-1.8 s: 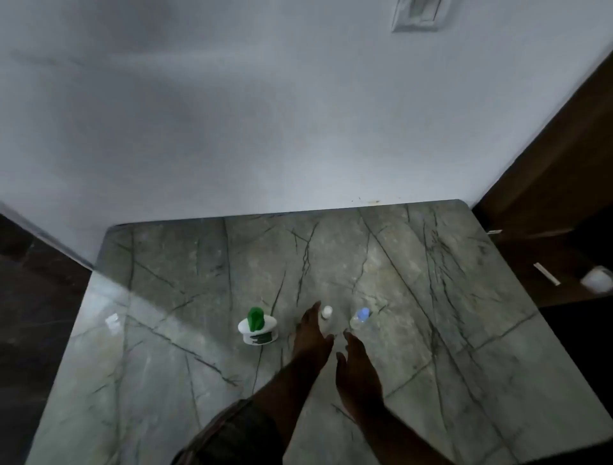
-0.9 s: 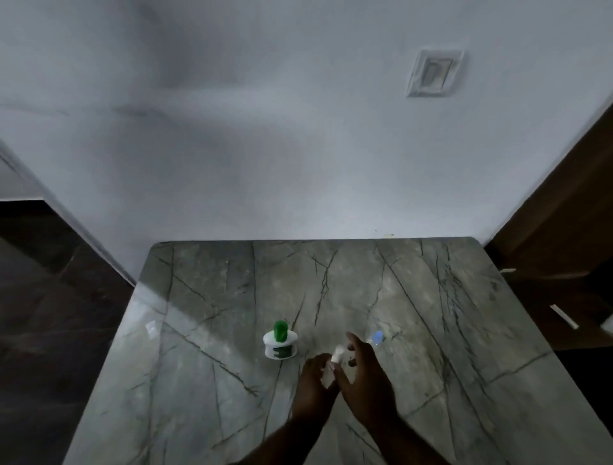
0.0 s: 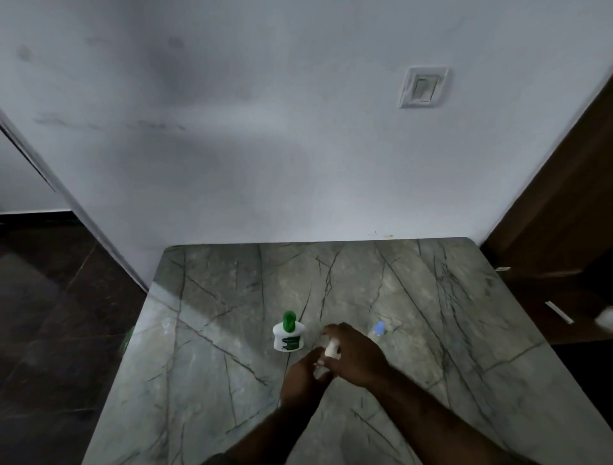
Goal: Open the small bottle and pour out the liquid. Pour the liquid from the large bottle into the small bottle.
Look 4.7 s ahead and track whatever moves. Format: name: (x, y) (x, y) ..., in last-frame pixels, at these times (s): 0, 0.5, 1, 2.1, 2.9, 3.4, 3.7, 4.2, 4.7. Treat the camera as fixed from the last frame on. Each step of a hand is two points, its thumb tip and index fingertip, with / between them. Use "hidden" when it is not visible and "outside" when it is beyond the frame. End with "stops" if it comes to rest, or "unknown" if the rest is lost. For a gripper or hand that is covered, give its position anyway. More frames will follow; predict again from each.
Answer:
small clear plastic bottle: (321, 369) (322, 363) (323, 363) (300, 384) (297, 382) (288, 360) (285, 352) (285, 342) (286, 343)
white spray cap with dip tube: (332, 349) (331, 343) (333, 341) (367, 344) (355, 343) (362, 337) (362, 337) (362, 337) hidden
left hand: (337, 373)/(328, 350) (336, 366)/(322, 345) (338, 366)/(327, 346) (313, 392)/(304, 375) (310, 388)/(297, 372) (303, 363)/(291, 351) (299, 353)/(290, 341) (298, 341)/(292, 333) (298, 347)/(292, 339)
right hand: (320, 355)/(322, 336) (318, 337)/(323, 328) (320, 344)/(327, 325) (371, 352)/(367, 348) (359, 350)/(371, 348) (294, 318)/(298, 306) (288, 322)/(288, 311) (293, 321)/(287, 314) (286, 322)/(289, 315)

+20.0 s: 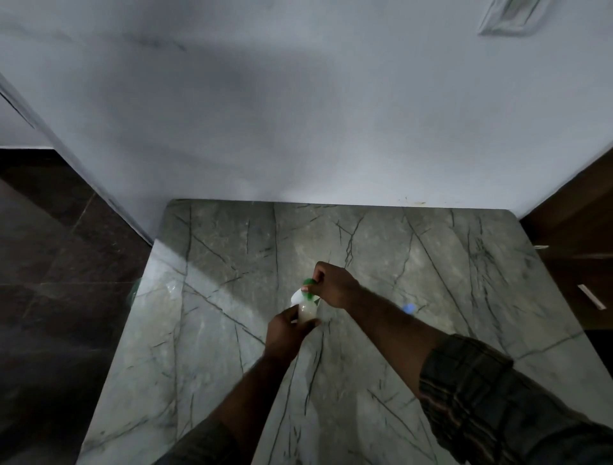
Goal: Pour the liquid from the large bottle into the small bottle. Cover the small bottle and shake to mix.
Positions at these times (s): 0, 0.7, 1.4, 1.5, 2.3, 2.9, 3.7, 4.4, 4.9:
right hand: (302, 287)/(316, 283) (303, 291)/(318, 288) (303, 287)/(319, 284) (302, 291)/(318, 288) (303, 288)/(319, 286) (303, 286)/(320, 286) (303, 286)/(320, 288) (394, 331)/(395, 338) (389, 327)/(396, 328)

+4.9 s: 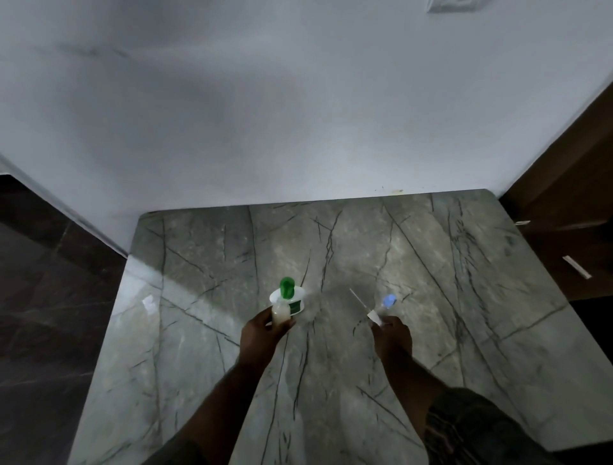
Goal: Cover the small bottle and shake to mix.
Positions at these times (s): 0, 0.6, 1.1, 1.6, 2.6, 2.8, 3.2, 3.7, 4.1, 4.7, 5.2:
small clear plastic bottle: (281, 313) (285, 321) (285, 327) (299, 328) (302, 329) (301, 330) (303, 335) (305, 346) (305, 348) (302, 342) (308, 346)
white spray cap with dip tube: (374, 316) (363, 325) (352, 332) (342, 292) (305, 307) (305, 309) (307, 317) (309, 329) (308, 333) (305, 330) (309, 336)
left hand: (295, 322)/(285, 309) (299, 330)/(285, 316) (299, 338)/(286, 322) (312, 339)/(298, 321) (314, 338)/(302, 321) (312, 341)/(301, 323) (314, 345)/(304, 327) (316, 354)/(307, 336) (315, 357)/(311, 341) (312, 352)/(306, 335) (317, 358)/(309, 332)
right hand: (371, 320)/(380, 321) (360, 329)/(371, 328) (347, 332)/(352, 330) (337, 295)/(337, 294) (303, 318)/(300, 306) (305, 323)/(302, 311) (310, 329)/(301, 320) (310, 338)/(306, 330) (305, 342)/(308, 335) (309, 339)/(300, 323) (298, 331)/(319, 321)

